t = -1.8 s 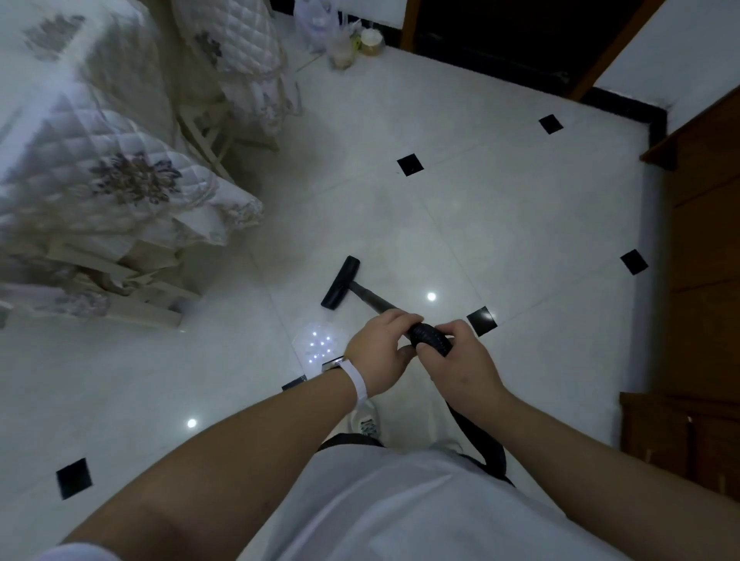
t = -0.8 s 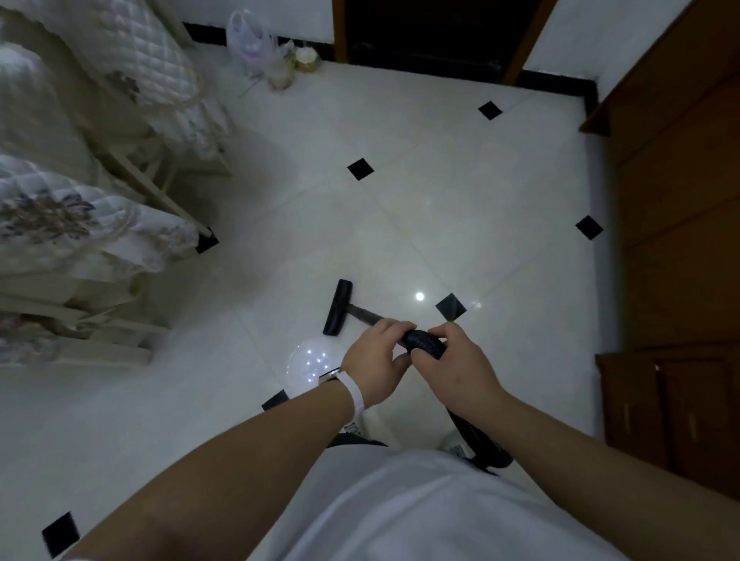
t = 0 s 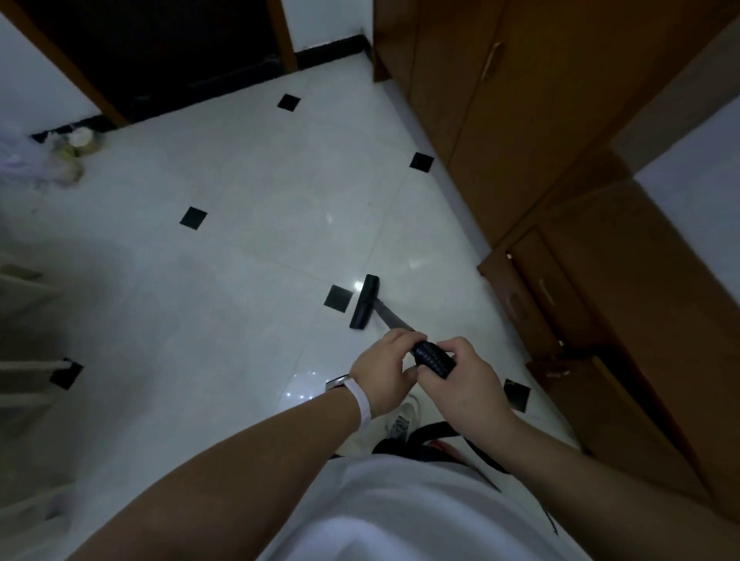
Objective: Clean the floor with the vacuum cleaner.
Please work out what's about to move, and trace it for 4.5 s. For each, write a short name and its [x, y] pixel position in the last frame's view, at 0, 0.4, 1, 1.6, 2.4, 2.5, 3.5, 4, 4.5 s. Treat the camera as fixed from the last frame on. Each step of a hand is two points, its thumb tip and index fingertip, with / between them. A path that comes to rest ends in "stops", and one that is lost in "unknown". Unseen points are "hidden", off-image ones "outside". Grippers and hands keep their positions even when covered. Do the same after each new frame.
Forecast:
vacuum cleaner with black wand and floor head: [393, 320] [475, 318] [464, 268] [372, 177] [325, 134] [327, 129] [403, 64] [388, 62] [345, 81]
left hand: [415, 364]/[424, 334] [496, 368]/[506, 342] [472, 313]/[489, 289] [385, 220]/[399, 200] [344, 174]/[355, 154] [347, 170]/[357, 149] [415, 104]/[424, 86] [400, 98]/[405, 83] [363, 115]/[364, 100]
right hand: [419, 366]/[434, 348] [507, 369]/[520, 358] [480, 306]/[494, 304] [384, 203]/[398, 203] [338, 152]/[351, 149] [340, 148]/[354, 145] [422, 73]/[431, 73] [407, 70]/[415, 70] [367, 88]/[374, 86]

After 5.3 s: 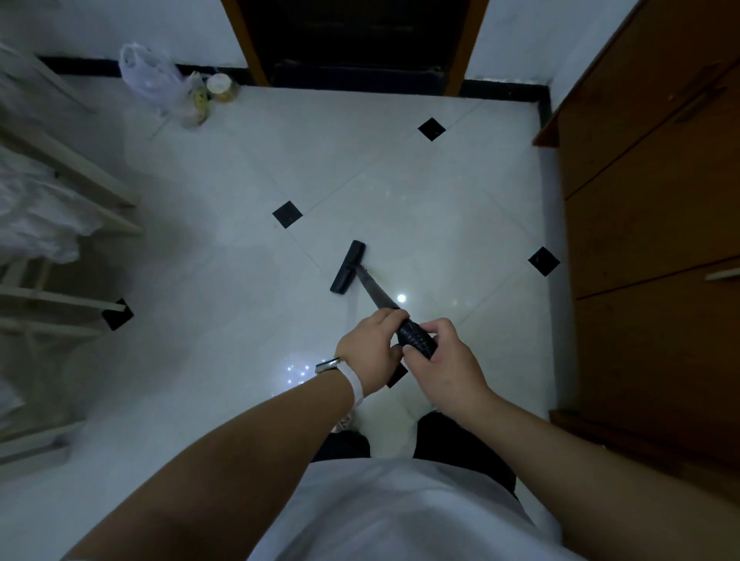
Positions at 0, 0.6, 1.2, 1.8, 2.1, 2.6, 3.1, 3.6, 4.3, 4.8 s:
vacuum cleaner with black wand and floor head: [382, 298] [289, 317] [402, 397] [564, 483] [561, 493] [444, 513] outside outside outside [161, 446]
left hand: [398, 343]/[406, 313] [323, 360]/[331, 328] [442, 438]/[445, 402] [590, 531]/[592, 489] [582, 543]/[584, 504] [478, 552]/[480, 510] outside/[303, 550] outside outside/[135, 541] [223, 468]/[218, 435]
right hand: [404, 344]/[418, 331] [320, 365]/[334, 349] [454, 455]/[465, 431] outside/[637, 544] outside/[626, 551] outside outside outside outside [200, 483]/[209, 456]

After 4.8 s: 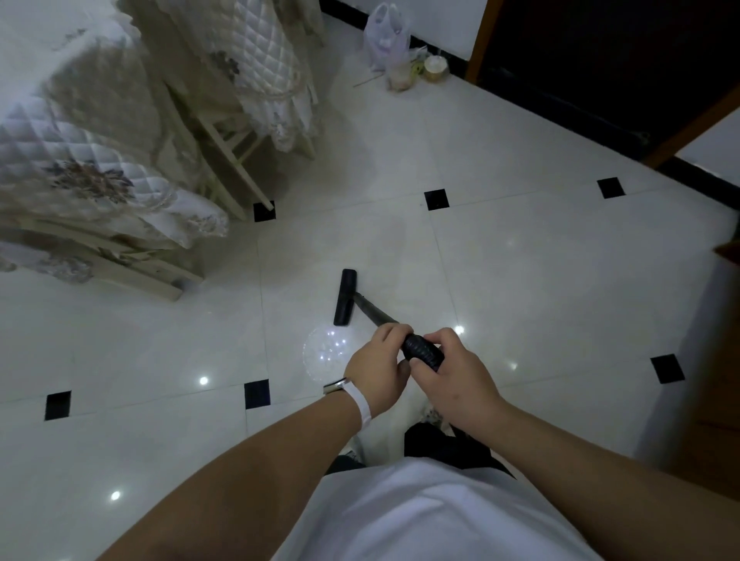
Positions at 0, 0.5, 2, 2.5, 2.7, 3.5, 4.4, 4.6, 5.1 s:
vacuum cleaner with black wand and floor head: [378, 316] [436, 302] [249, 298] [263, 297] [285, 290] [445, 253] [467, 221] [451, 199] [423, 135]
left hand: [405, 361]/[411, 334] [458, 348]/[464, 326] [290, 342]/[293, 319] [317, 334]/[320, 321] [338, 326]/[343, 313] [473, 300]/[479, 277] [489, 267]/[491, 249] [472, 244]/[477, 229] [438, 177]/[447, 160]
right hand: [413, 358]/[422, 343] [474, 346]/[481, 332] [282, 338]/[291, 322] [314, 336]/[321, 319] [339, 327]/[347, 312] [486, 293]/[494, 282] [504, 258]/[512, 250] [484, 237]/[493, 229] [444, 164]/[456, 161]

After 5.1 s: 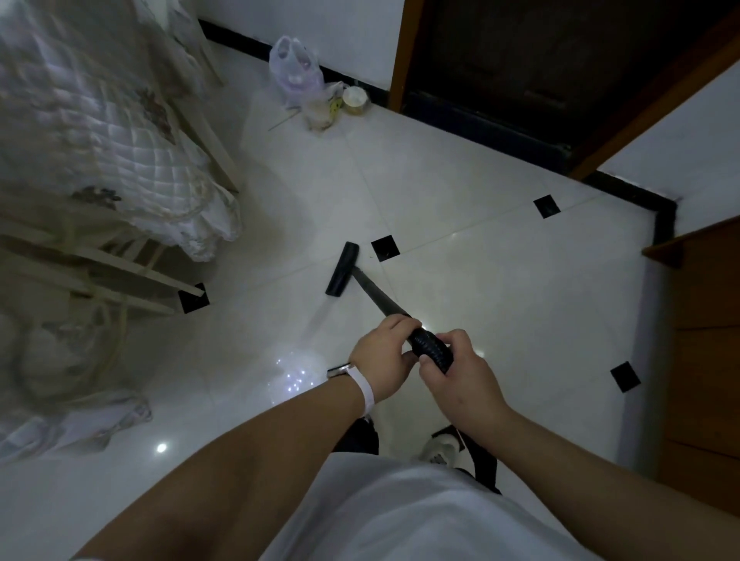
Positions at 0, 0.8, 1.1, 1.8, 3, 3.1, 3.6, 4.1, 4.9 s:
vacuum cleaner with black wand and floor head: [385, 303] [418, 257] [467, 268] [635, 318] outside outside [676, 212] [687, 209] outside
left hand: [412, 351]/[418, 323] [451, 304]/[456, 278] [495, 314]/[501, 287] [644, 362]/[655, 335] outside [732, 357]/outside [661, 257]/[685, 250] [685, 254]/[706, 251] [732, 416]/outside
right hand: [423, 357]/[434, 343] [465, 302]/[476, 294] [516, 311]/[526, 302] [692, 367]/[696, 358] outside outside [699, 248]/[709, 255] [721, 249]/[732, 256] outside

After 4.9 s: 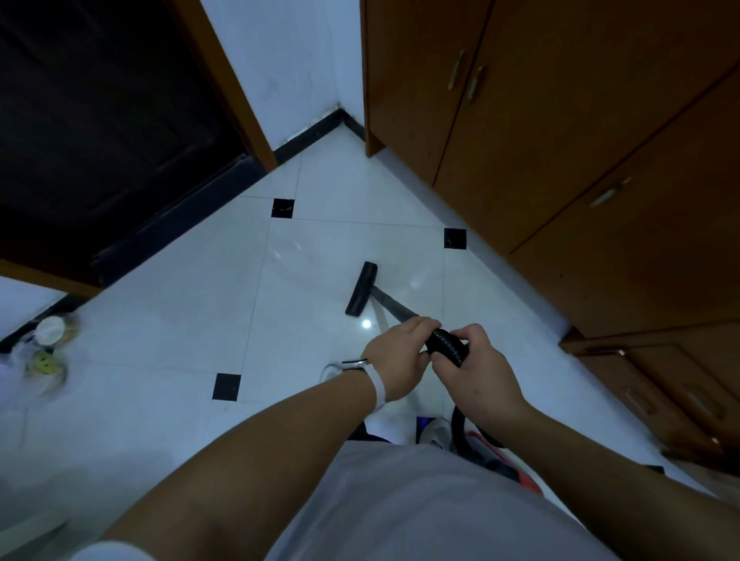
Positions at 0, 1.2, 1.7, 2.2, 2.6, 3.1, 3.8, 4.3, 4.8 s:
vacuum cleaner with black wand and floor head: [398, 310] [546, 382] [468, 331] [336, 275] [251, 267] [200, 270] [247, 177] [308, 135] [291, 142]
left hand: [428, 350]/[438, 323] [574, 436]/[585, 407] [485, 378]/[500, 347] [375, 314]/[380, 284] [295, 299]/[298, 271] [248, 291]/[248, 265] [286, 192]/[284, 180] [342, 157]/[340, 146] [336, 158]/[330, 149]
right hand: [436, 352]/[449, 339] [604, 453]/[614, 439] [506, 386]/[517, 372] [371, 314]/[383, 304] [283, 294]/[294, 281] [239, 278]/[249, 261] [284, 184]/[291, 171] [344, 141]/[350, 134] [337, 146]/[340, 134]

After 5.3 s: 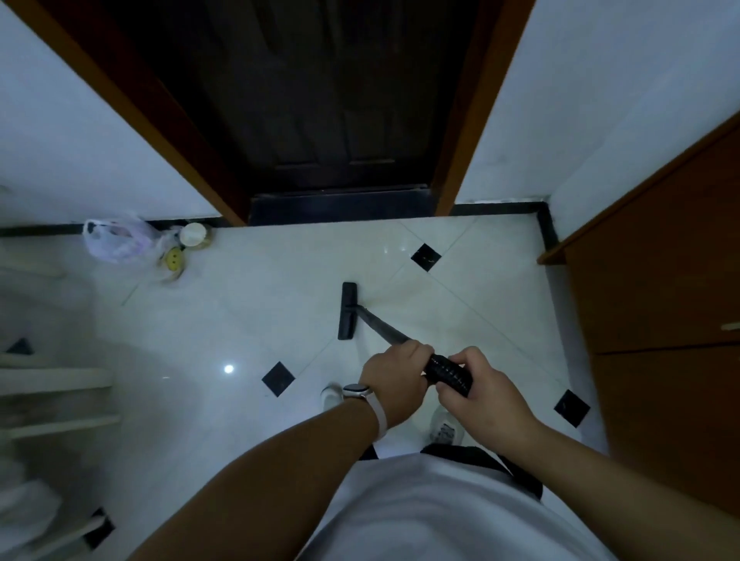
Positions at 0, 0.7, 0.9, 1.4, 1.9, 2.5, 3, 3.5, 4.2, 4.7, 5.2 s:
vacuum cleaner with black wand and floor head: [388, 333] [231, 327] [210, 338] [223, 358] [393, 332] [622, 372] [708, 388] [671, 291] [668, 304] [685, 392] outside
left hand: [424, 373]/[429, 354] [276, 369]/[278, 345] [264, 371]/[260, 351] [287, 383]/[282, 363] [429, 373]/[436, 350] [636, 427]/[647, 417] [681, 433]/[708, 427] [642, 337]/[670, 335] [624, 357]/[658, 366] [637, 459]/[646, 466] outside
right hand: [439, 386]/[449, 370] [269, 366]/[279, 348] [253, 370]/[261, 352] [279, 379]/[284, 361] [442, 376]/[452, 359] [677, 439]/[690, 436] [722, 449]/[738, 457] [680, 333]/[696, 345] [680, 358]/[693, 369] [668, 465]/[680, 485] outside

